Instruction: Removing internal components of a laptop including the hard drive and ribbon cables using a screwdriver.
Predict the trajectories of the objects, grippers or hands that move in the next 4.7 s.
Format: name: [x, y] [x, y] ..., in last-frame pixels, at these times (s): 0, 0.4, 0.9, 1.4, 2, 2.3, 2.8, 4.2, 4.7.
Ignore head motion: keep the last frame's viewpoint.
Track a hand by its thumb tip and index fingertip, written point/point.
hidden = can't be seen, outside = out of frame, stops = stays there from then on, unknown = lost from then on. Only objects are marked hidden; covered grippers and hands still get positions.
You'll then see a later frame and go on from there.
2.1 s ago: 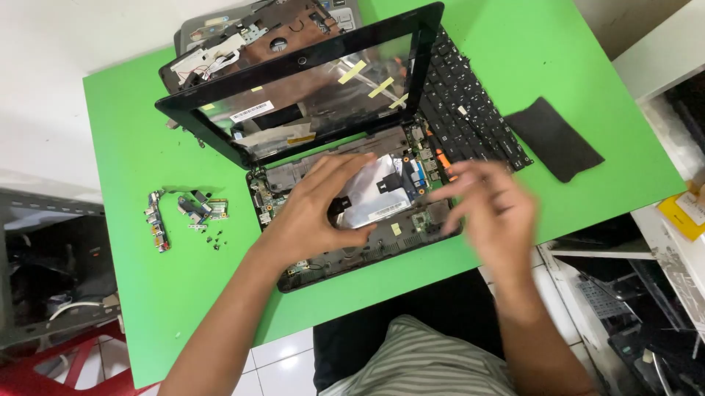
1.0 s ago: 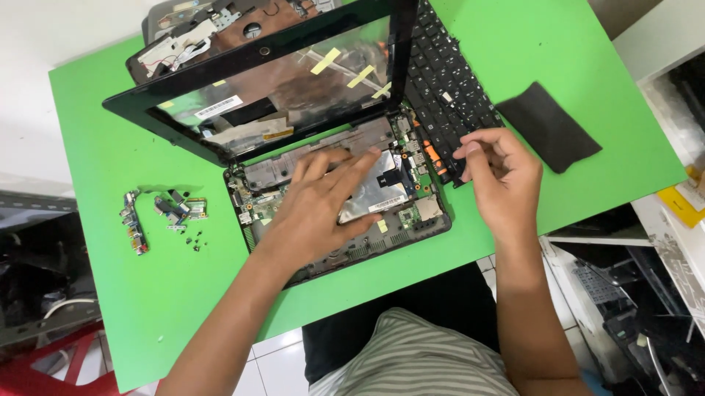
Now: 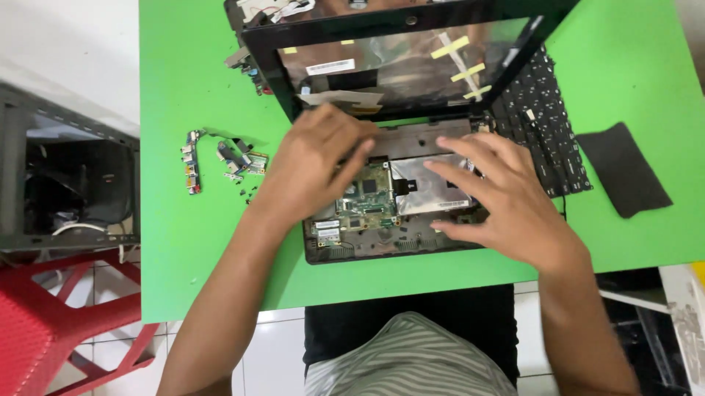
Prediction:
hard drive in metal caddy: [433, 185] [435, 183] [475, 159] [448, 182] [577, 116] [585, 114] [550, 125] [461, 182] [462, 181]
wide white ribbon cable: [439, 175] [439, 175] [439, 175] [439, 175] [439, 175] [437, 203] [422, 197] [376, 166] [374, 165]
narrow white ribbon cable: hidden hidden [418, 191] [418, 191] [418, 191] [453, 170] [455, 171] hidden hidden
left hand: [370, 143]/[374, 137] [379, 161]/[378, 151] [381, 163]/[379, 154] [383, 162]/[381, 155] [427, 206]/[430, 164] [424, 202]/[431, 171] [412, 206]/[407, 178] [377, 178]/[384, 162] [374, 171]/[388, 160]
right hand: [436, 230]/[426, 162] [433, 215]/[415, 173] [458, 187]/[460, 136] [446, 210]/[427, 174] [531, 128]/[611, 87] [534, 125]/[618, 88] [528, 119]/[646, 67] [485, 180]/[509, 146] [492, 178]/[514, 144]

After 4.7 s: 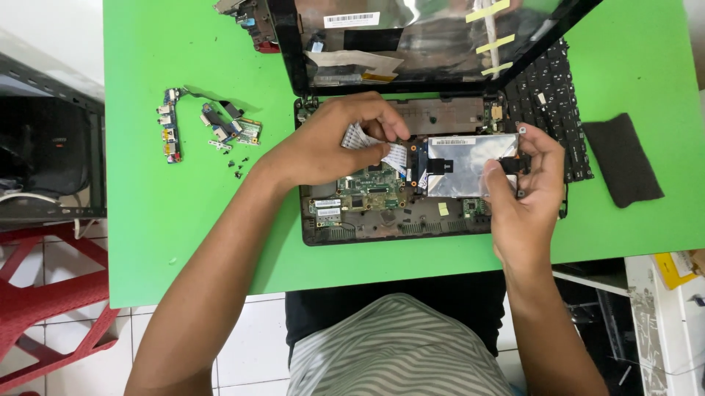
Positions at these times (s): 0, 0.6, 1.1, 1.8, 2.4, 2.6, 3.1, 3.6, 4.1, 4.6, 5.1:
hard drive in metal caddy: [469, 166] [469, 167] [453, 173] [460, 169] [458, 166] [457, 164] [448, 167] stops
wide white ribbon cable: [372, 145] [388, 145] [385, 145] [385, 152] [385, 139] [389, 128] [396, 102] [408, 96] hidden hidden hidden
left hand: [385, 151]/[403, 139] [387, 151]/[404, 131] [386, 152]/[404, 132] [387, 154]/[403, 136] [380, 158]/[406, 133] [381, 160]/[408, 130] [382, 160]/[406, 131] [382, 160]/[403, 130] [449, 189]/[454, 126] [437, 200]/[445, 148] [437, 197]/[445, 148]
right hand: [502, 164]/[528, 130] [492, 170]/[518, 124] [455, 194]/[487, 134] [467, 205]/[476, 139] [468, 204]/[460, 129] [466, 204]/[444, 137] [453, 216]/[437, 133] [492, 160]/[501, 78] [521, 100]/[507, 92] [515, 104]/[501, 97] [512, 107]/[498, 100]

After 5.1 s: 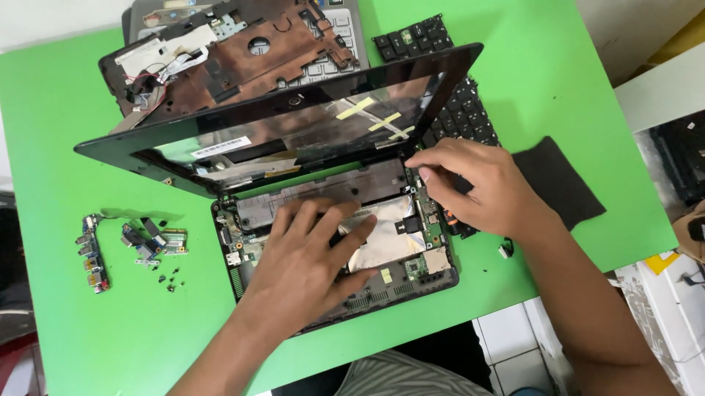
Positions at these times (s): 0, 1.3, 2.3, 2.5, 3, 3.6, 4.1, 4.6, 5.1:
hard drive in metal caddy: [382, 233] [421, 175] [421, 178] [422, 190] [409, 195] [410, 201] [395, 211] [387, 220] [388, 224]
wide white ribbon cable: hidden [324, 245] [309, 242] [311, 241] [313, 241] [313, 239] [314, 240] [314, 240] [306, 240]
narrow white ribbon cable: hidden [337, 255] [331, 252] [332, 251] [334, 249] [334, 248] [332, 249] [331, 247] [324, 250]
left hand: [374, 270]/[369, 221] [328, 251]/[323, 237] [301, 255]/[288, 255] [301, 254]/[291, 253] [307, 255]/[296, 252] [307, 251]/[297, 251] [307, 254]/[297, 253] [307, 254]/[296, 253] [301, 251]/[283, 251]
right hand: [424, 171]/[409, 166] [447, 155]/[442, 152] [452, 178]/[425, 129] [451, 208]/[440, 166] [429, 223]/[382, 174] [439, 196]/[393, 133] [414, 205]/[411, 171] [416, 231]/[408, 179] [412, 253]/[380, 185]

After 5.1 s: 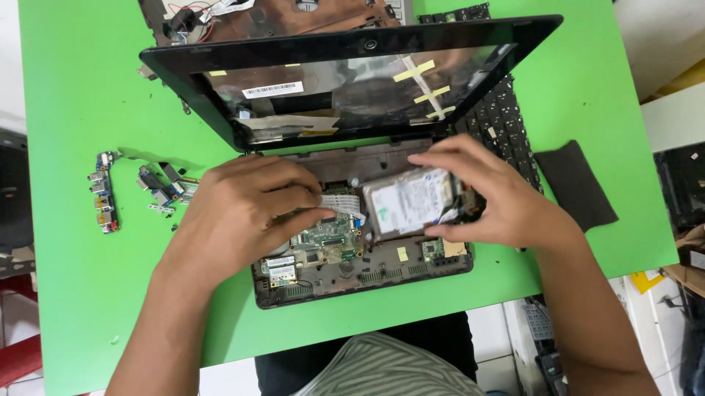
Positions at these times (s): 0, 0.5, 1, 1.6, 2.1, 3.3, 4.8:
narrow white ribbon cable: [356, 216] [358, 213] [353, 215] [349, 214] [350, 214] [344, 214] [336, 219]
left hand: [333, 213]/[314, 212] [337, 213]/[321, 210] [332, 209]/[315, 209] [329, 208]/[316, 205] [330, 206]/[316, 203] [331, 207]/[316, 200] [330, 206]/[300, 200]
right hand: [433, 234]/[413, 161] [424, 239]/[416, 173] [429, 241]/[414, 175] [422, 241]/[405, 178] [419, 235]/[406, 172] [432, 235]/[409, 178] [436, 235]/[409, 176]

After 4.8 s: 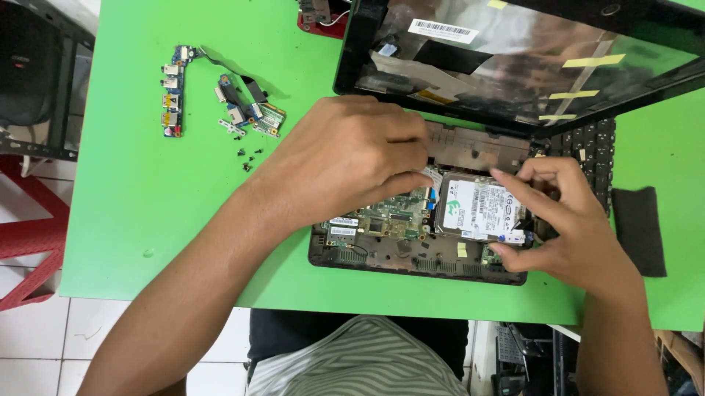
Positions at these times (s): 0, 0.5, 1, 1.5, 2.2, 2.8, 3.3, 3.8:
wide white ribbon cable: [433, 179] [435, 178] [441, 179] [468, 207] [486, 204] [470, 197] [426, 170] [406, 185]
narrow white ribbon cable: [432, 198] [436, 197] [442, 198] hidden hidden hidden [478, 215] [478, 215]
left hand: [434, 183]/[402, 167] [434, 180]/[413, 166] [436, 180]/[412, 167] [479, 243]/[498, 196] [465, 243]/[502, 176] [482, 253]/[514, 173] [449, 191]/[458, 185] [409, 197]/[424, 172]
right hand: [495, 242]/[496, 176] [490, 240]/[502, 178] [491, 245]/[515, 178] [484, 247]/[532, 173] [516, 247]/[592, 169] [500, 250]/[538, 182] [506, 248]/[544, 187] [502, 243]/[531, 186]

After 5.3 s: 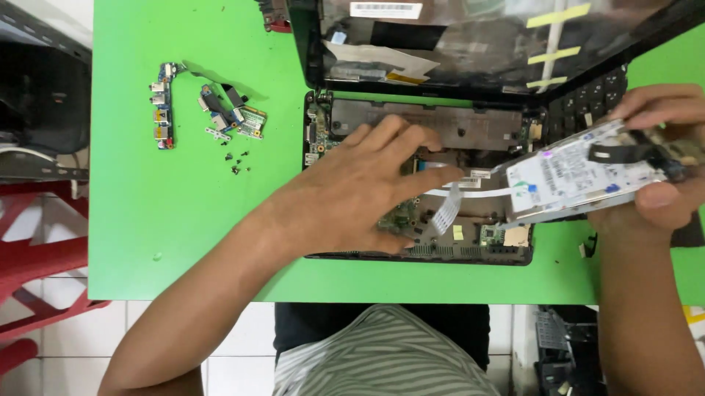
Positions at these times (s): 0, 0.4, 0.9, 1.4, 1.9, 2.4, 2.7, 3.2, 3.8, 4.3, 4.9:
hard drive in metal caddy: [578, 171] [587, 165] [591, 165] [584, 180] [652, 153] outside outside [676, 89] [690, 102] stops
wide white ribbon cable: [444, 212] [479, 169] [476, 173] [477, 175] [471, 177] [471, 177] [471, 177] [471, 177] [471, 177] [458, 177] [449, 178]
black laptop screen lid: [468, 35] [468, 35] [468, 35] [468, 35] [468, 35] [468, 35] [477, 19] [475, 25] [470, 17] [467, 22] [463, 21]
left hand: [407, 250]/[457, 172] [411, 227]/[460, 152] [416, 234]/[451, 149] [438, 196]/[442, 161] [395, 112]/[410, 110] [340, 65]/[351, 50] [342, 38]/outside [346, 44]/outside [400, 67]/outside [379, 71]/outside [376, 73]/outside
right hand: [649, 193]/[635, 127] [654, 165]/[634, 112] [662, 160]/[635, 109] [657, 180]/[610, 121] outside outside outside [646, 118]/[696, 119] [559, 159]/[554, 166] [469, 179]/[477, 172] [446, 197]/[473, 186]

